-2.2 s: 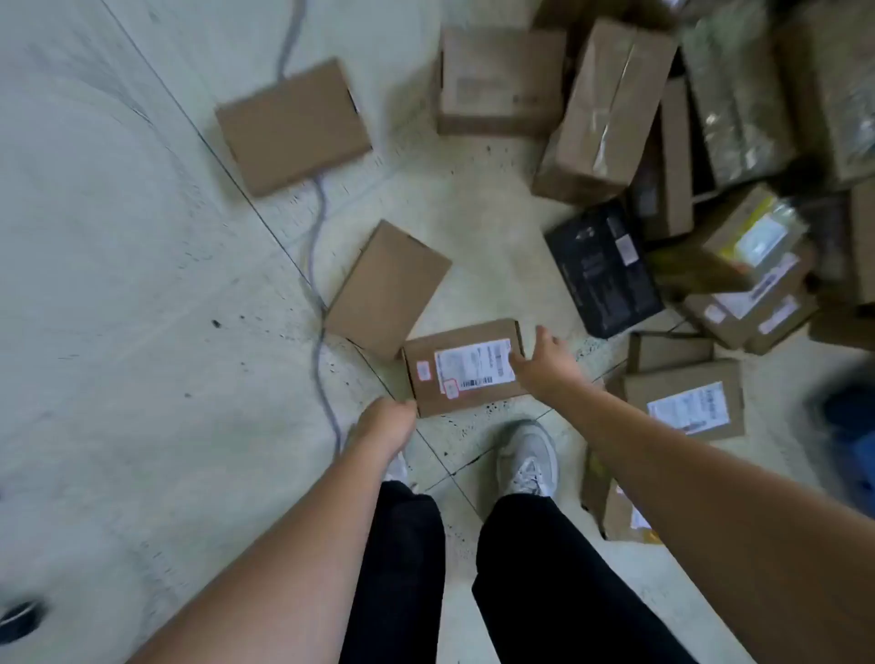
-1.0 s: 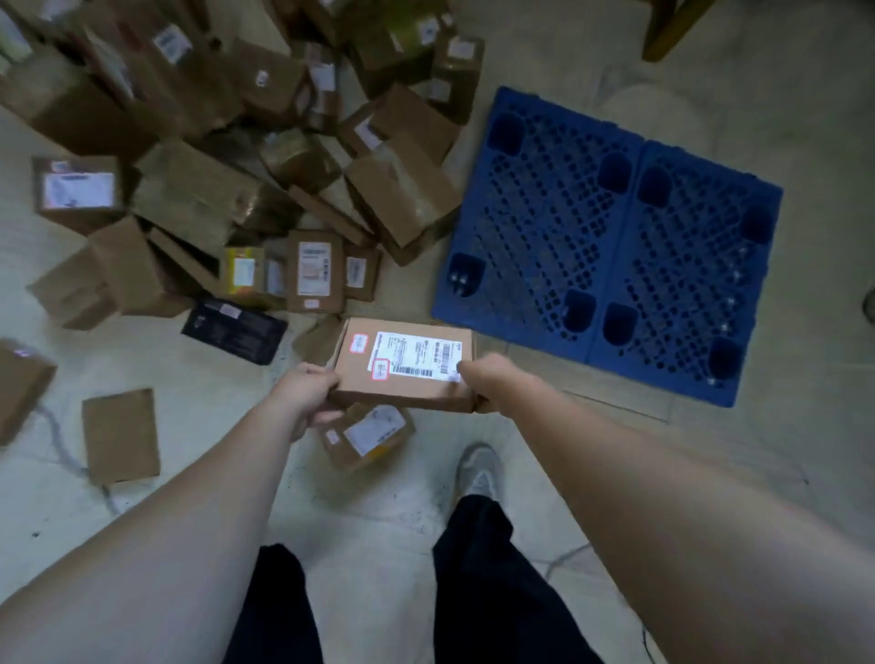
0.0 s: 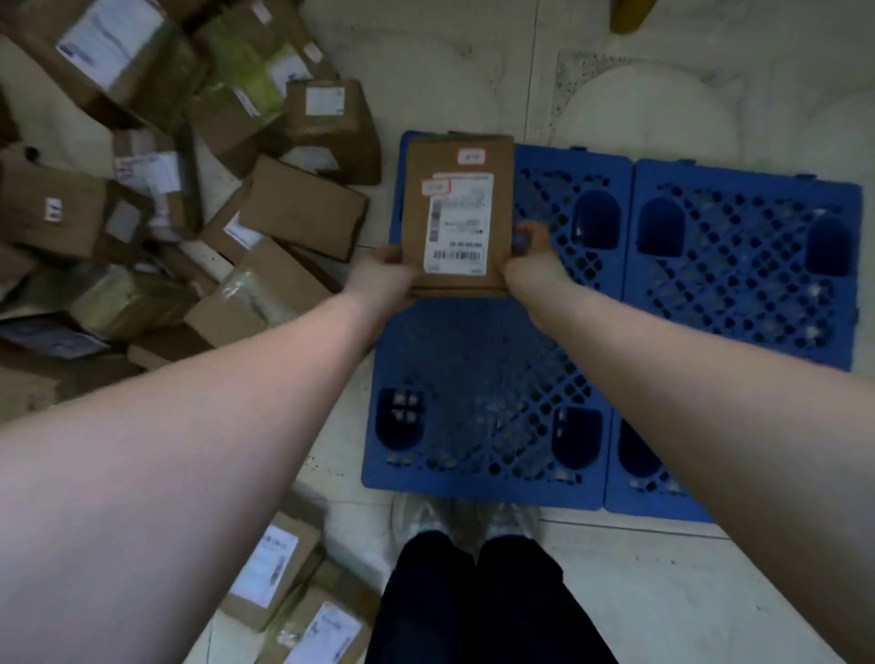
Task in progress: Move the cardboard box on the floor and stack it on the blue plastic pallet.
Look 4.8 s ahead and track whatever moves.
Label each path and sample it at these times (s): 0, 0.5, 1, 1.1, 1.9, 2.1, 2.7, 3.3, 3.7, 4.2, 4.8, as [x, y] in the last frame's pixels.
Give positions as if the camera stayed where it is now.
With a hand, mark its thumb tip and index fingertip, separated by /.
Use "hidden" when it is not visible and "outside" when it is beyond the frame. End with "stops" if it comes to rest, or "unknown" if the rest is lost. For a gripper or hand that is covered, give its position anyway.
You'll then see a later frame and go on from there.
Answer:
flat cardboard box with two red-edged stickers: [458, 212] [437, 185] [426, 176] stops
large taped cardboard box with black print: [260, 294] [260, 294] [260, 294] [276, 324] [395, 365] [416, 354] [446, 348] [442, 340] [453, 312] [473, 263] [473, 263]
left hand: [433, 264]/[422, 252] [385, 224]/[373, 217] [244, 341]/[230, 355] [265, 343]/[255, 361] [198, 326]/[279, 355] [269, 343]/[327, 375] [338, 317]/[355, 354] [362, 387]/[375, 339] [351, 366]/[318, 332] [186, 641]/[181, 633] outside
right hand: [500, 245]/[512, 228] [469, 231]/[478, 230] [326, 278]/[348, 239] [311, 308]/[339, 268] [507, 245]/[468, 303] [527, 277]/[493, 339] [537, 295]/[523, 340] [478, 367]/[504, 340] [482, 322]/[535, 300] [162, 433]/[184, 380] [311, 618]/[321, 625]

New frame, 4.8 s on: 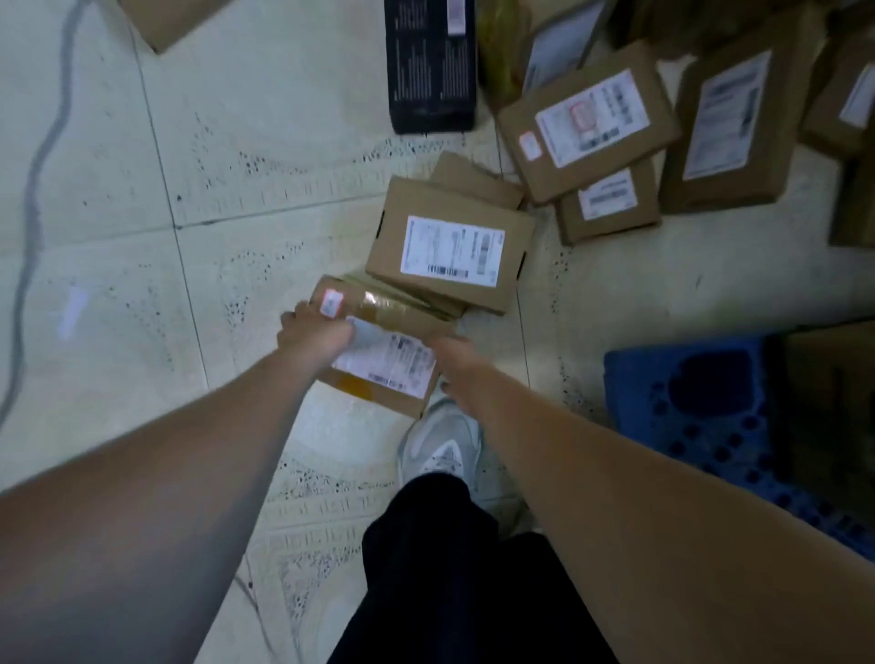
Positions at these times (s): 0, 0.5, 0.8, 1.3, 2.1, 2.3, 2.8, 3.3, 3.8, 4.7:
small cardboard box with yellowish tape: [380, 349] [611, 430] [740, 416] [740, 436] [784, 411] stops
flat cardboard box with white label: [451, 246] [451, 246] [451, 246] [451, 246] [451, 246] [451, 246] [472, 262] [758, 384] [833, 448] [833, 448]
left hand: [350, 331]/[316, 321] [571, 417]/[531, 410] [684, 422]/[619, 406] [704, 418]/[696, 395] [626, 301]/[584, 261] [487, 272]/[462, 261] [409, 255]/[399, 263] [717, 398]/[619, 351] [667, 437]/[608, 371] [449, 250]/[416, 242]
right hand: [425, 337]/[420, 352] [737, 402]/[720, 406] [831, 420]/[868, 382] [740, 472]/[727, 475] [856, 342]/[832, 353] [674, 215]/[679, 213] [527, 269]/[539, 266] outside [830, 547]/[844, 541] [641, 173]/[630, 187]

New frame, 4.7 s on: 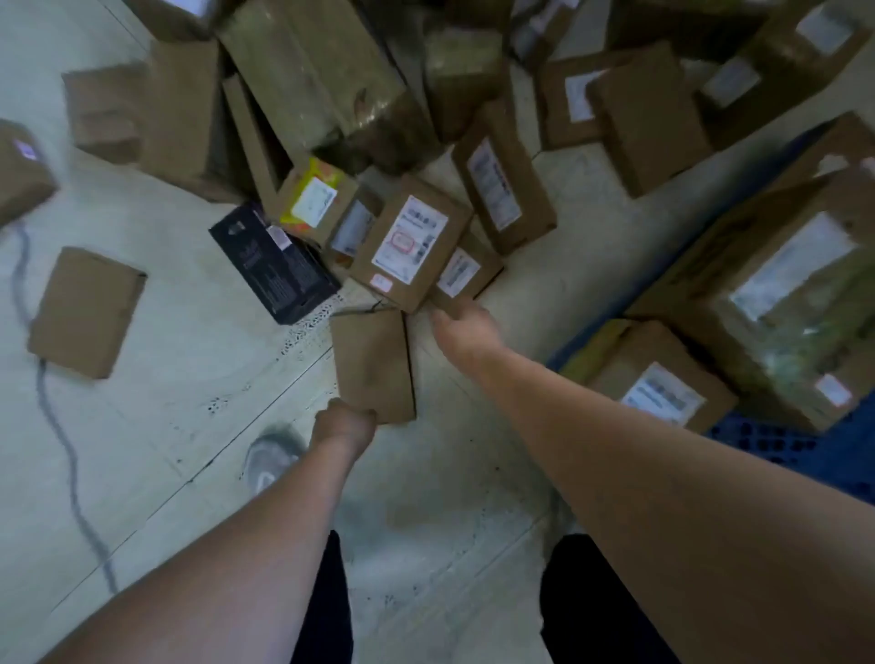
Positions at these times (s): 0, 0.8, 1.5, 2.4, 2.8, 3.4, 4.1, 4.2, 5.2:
flat cardboard box with label and corner sticker: [372, 364] [428, 384] [650, 444] [634, 420] stops
cardboard box with yellow and red tape: [328, 212] [328, 212] [328, 212] [328, 212] [325, 202] [336, 177] [853, 465] outside outside
left hand: [365, 411]/[344, 411] [387, 384]/[368, 357] [660, 446]/[635, 400] [384, 279]/[357, 270] [286, 229]/[258, 204] [303, 144]/[295, 117] [818, 249]/[695, 277] [824, 339]/[699, 317] outside
right hand: [440, 309]/[447, 304] [503, 389]/[508, 389] [747, 499]/[715, 488] [648, 27]/[598, 77] [327, 153]/[362, 150] [359, 79]/[365, 123] outside outside outside

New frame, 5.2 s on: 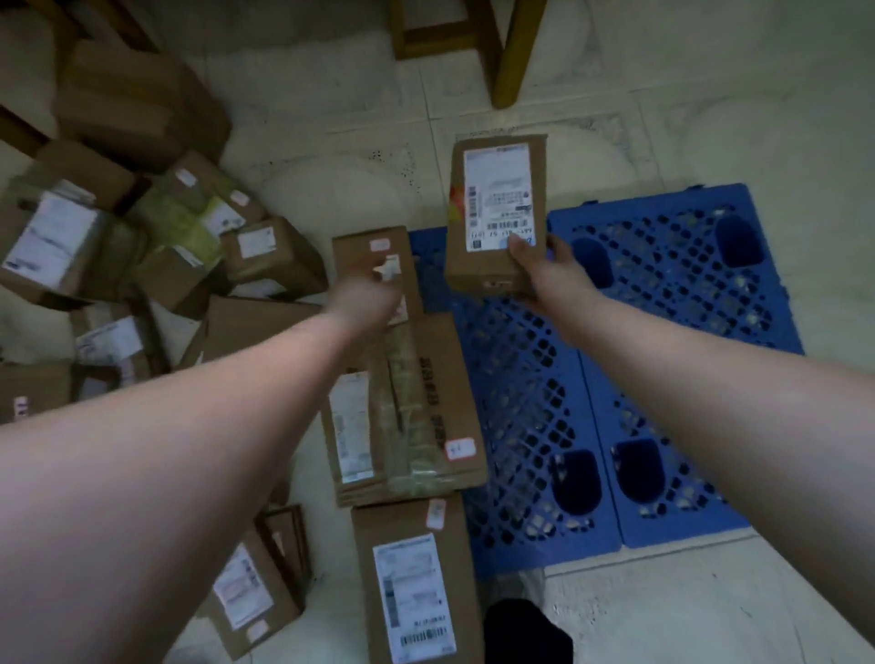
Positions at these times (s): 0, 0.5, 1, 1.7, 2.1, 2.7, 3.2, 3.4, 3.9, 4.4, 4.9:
cardboard box with yellow and red tape: [498, 212] [452, 261] [449, 262] stops
flat cardboard box with red-stamped label: [246, 589] [246, 589] [246, 589] [246, 589] [239, 579] [121, 360] [334, 247] [359, 266] [358, 280] stops
slim cardboard box with white label: [210, 487] [210, 487] [210, 487] [210, 487] [210, 487] hidden hidden hidden hidden [183, 499] [184, 447]
left hand: [401, 269]/[387, 260] [400, 292]/[389, 281] [388, 284]/[377, 288] [155, 661]/outside [252, 626]/[255, 629] [117, 449]/[103, 434] [298, 299]/[294, 296] [332, 311]/[326, 313] [272, 363]/[276, 371] [184, 580]/[193, 593] [195, 502]/[209, 499]
right hand: [508, 236]/[528, 236] [473, 276]/[479, 273] [479, 261]/[492, 268] [111, 485]/[149, 446] [238, 537]/[232, 507] [129, 274]/[115, 245] [365, 192]/[364, 175] [379, 220]/[384, 207] [347, 245]/[367, 232] [174, 487]/[199, 441] [212, 449]/[224, 421]

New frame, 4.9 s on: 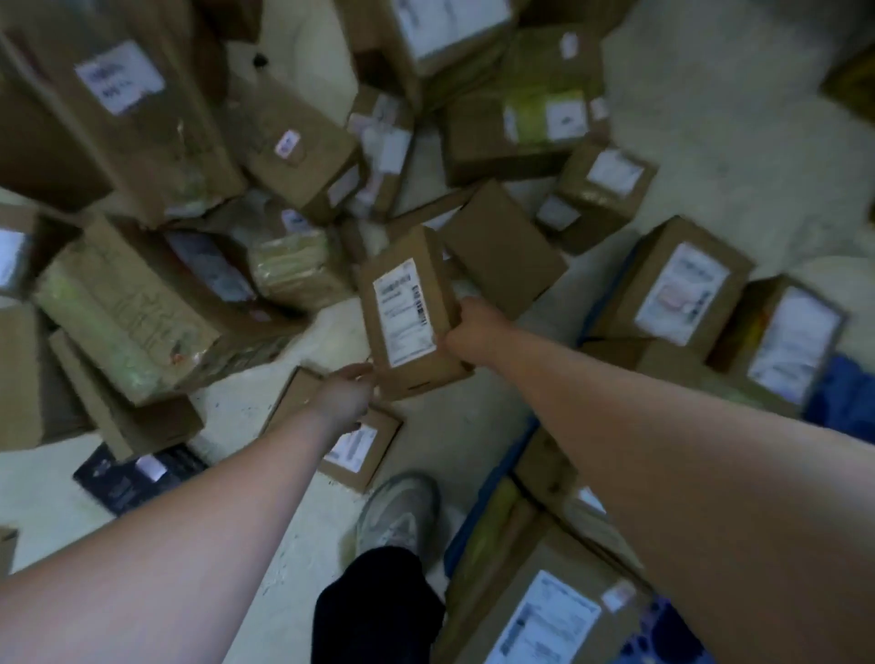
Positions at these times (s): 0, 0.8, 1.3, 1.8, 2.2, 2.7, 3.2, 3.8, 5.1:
cardboard box with yellow and red tape: [782, 342] [786, 344] [775, 347] [802, 334] stops
slim cardboard box with white label: [412, 312] [725, 286] [713, 293] [718, 283] [718, 283] [718, 283] [718, 283] hidden hidden
flat cardboard mailer box with barcode label: [342, 435] [342, 435] [342, 435] [342, 435] [342, 435] [323, 433] [448, 288] [777, 280] [723, 283]
left hand: [379, 368]/[381, 370] [644, 297]/[638, 281] [668, 310]/[644, 273] [604, 307]/[586, 279] [346, 397]/[328, 391] [336, 461]/[338, 452] [425, 337]/[431, 321] [715, 285]/[710, 267] [568, 193]/[559, 202]
right hand: [433, 335]/[446, 314] [783, 330]/[795, 316] [755, 371]/[791, 352] [783, 336]/[793, 323] [508, 198]/[513, 183] [363, 439]/[373, 409] [512, 275]/[511, 252] [817, 329]/[813, 316] [600, 226]/[642, 155]

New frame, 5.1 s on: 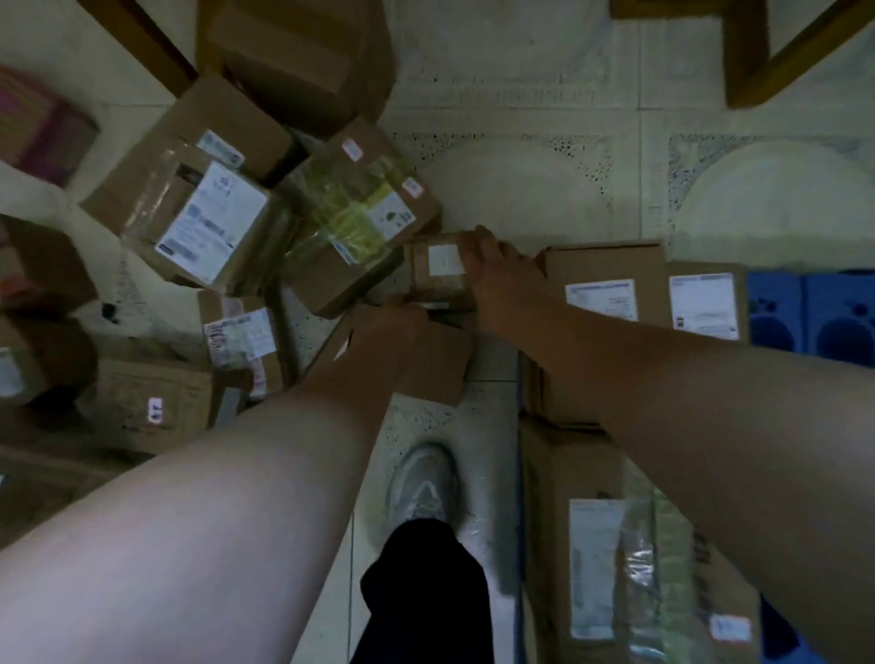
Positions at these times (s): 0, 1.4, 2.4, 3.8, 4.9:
small tall cardboard box with white labels: [442, 270] [865, 291] [704, 498] hidden outside
flat cardboard box with plain brown back: [431, 359] [431, 359] [431, 359] [390, 355] [796, 443]
left hand: [419, 310]/[422, 310] outside/[836, 325] [763, 447]/[735, 422] [356, 449]/[363, 451] [803, 522]/[784, 489]
right hand: [468, 316]/[466, 231] outside [740, 562]/[766, 520] [390, 384]/[404, 324] outside

